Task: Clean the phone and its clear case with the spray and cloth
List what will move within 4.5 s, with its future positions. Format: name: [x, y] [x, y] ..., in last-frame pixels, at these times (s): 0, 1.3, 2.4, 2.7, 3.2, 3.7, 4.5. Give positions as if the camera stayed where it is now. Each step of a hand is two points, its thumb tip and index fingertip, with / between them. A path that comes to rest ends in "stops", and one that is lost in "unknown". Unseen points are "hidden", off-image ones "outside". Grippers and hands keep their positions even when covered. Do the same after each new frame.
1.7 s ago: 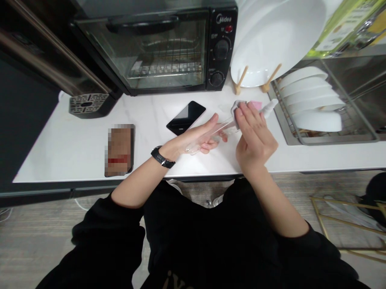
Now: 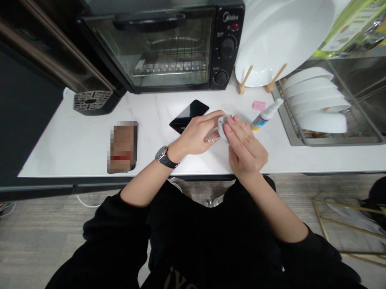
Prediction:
clear phone case: [220, 131] [217, 128] [219, 128] [215, 131] [192, 148] [209, 145] [205, 147]
small grey cleaning cloth: [223, 126] [219, 124] [208, 131] [219, 136] [252, 146] [229, 133] [211, 130]
left hand: [225, 132]/[229, 132] [225, 129]/[227, 129] [224, 130]/[230, 128] [222, 132]/[233, 118] [191, 159]/[187, 159] [202, 157]/[209, 143] [200, 157]/[207, 145]
right hand: [232, 141]/[227, 128] [228, 137]/[221, 126] [220, 143]/[210, 131] [229, 149]/[224, 142] [259, 143]/[256, 129] [238, 140]/[230, 129] [222, 142]/[209, 130]

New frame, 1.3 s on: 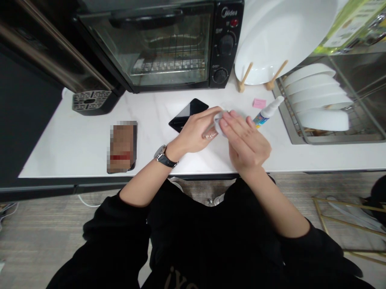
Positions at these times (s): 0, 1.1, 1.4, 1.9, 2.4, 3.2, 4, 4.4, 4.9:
clear phone case: [217, 127] [219, 127] [214, 130] [192, 147] [209, 144] [205, 146] [204, 144] stops
small grey cleaning cloth: [218, 123] [208, 130] [219, 135] [252, 145] [229, 132] [211, 129] [210, 129] [185, 153] [214, 121]
left hand: [225, 128]/[227, 127] [224, 129]/[231, 127] [222, 131]/[233, 116] [190, 158]/[186, 158] [202, 156]/[209, 142] [200, 157]/[207, 144] [199, 156]/[205, 144] [195, 156]/[203, 147] [198, 156]/[204, 141]
right hand: [228, 136]/[220, 124] [220, 142]/[209, 130] [229, 148]/[224, 141] [260, 142]/[257, 127] [238, 139]/[229, 128] [222, 141]/[208, 129] [222, 141]/[208, 129] [200, 166]/[190, 153] [228, 131]/[210, 118]

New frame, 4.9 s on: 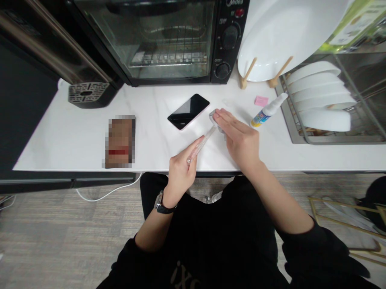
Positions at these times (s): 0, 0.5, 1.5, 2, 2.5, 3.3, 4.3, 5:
small grey cleaning cloth: [214, 118] [183, 151] [185, 148] [207, 125] [206, 125] [201, 131] [212, 117] [190, 141]
left hand: [197, 153]/[203, 138] [194, 154]/[201, 147] [193, 152]/[200, 150] [196, 152]/[203, 140] [196, 152]/[202, 140] [196, 152]/[202, 143] [197, 152]/[203, 138] [194, 152]/[198, 150]
right hand: [229, 128]/[211, 114] [196, 167]/[182, 154] [198, 161]/[188, 149] [218, 138]/[203, 124] [219, 138]/[204, 124] [215, 142]/[202, 129] [223, 128]/[206, 116] [203, 154]/[194, 140]

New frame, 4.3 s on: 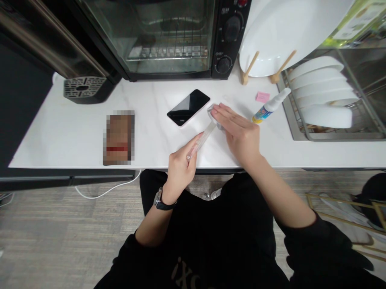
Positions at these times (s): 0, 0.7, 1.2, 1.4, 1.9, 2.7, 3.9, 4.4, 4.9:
clear phone case: [204, 136] [206, 131] [205, 131] [205, 133] [205, 136] [224, 121] [223, 122] [225, 123] [221, 124]
small grey cleaning cloth: [212, 113] [190, 137] [190, 137] [183, 144] [222, 120] [224, 126] [232, 116] [216, 124] [207, 129]
left hand: [197, 148]/[203, 134] [194, 149]/[198, 146] [194, 148]/[199, 143] [193, 149]/[200, 151] [195, 149]/[201, 136] [219, 118]/[235, 111] [226, 121]/[228, 123] [226, 123]/[233, 119] [225, 124]/[235, 118]
right hand: [224, 125]/[207, 111] [203, 150]/[194, 136] [202, 151]/[192, 136] [193, 164]/[184, 151] [230, 121]/[218, 107] [243, 133]/[236, 121] [236, 132]/[233, 122] [229, 138]/[217, 130] [220, 142]/[212, 130]

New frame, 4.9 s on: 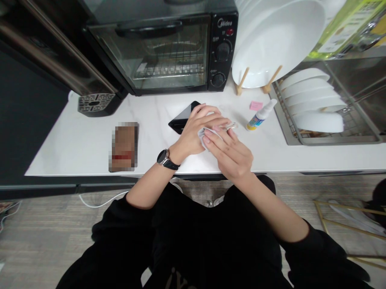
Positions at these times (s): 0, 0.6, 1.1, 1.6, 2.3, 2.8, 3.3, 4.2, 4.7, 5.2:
small grey cleaning cloth: [204, 136] [224, 125] [216, 129] [212, 130] [224, 128] [223, 128] [203, 144] [203, 145] [225, 130] [223, 130]
right hand: [216, 148]/[207, 138] [231, 140]/[225, 126] [226, 141]/[218, 129] [222, 144]/[215, 132] [231, 141]/[224, 130] [231, 141]/[224, 131] [213, 156]/[200, 151] [215, 156]/[199, 151] [231, 146]/[225, 134] [230, 144]/[224, 133]

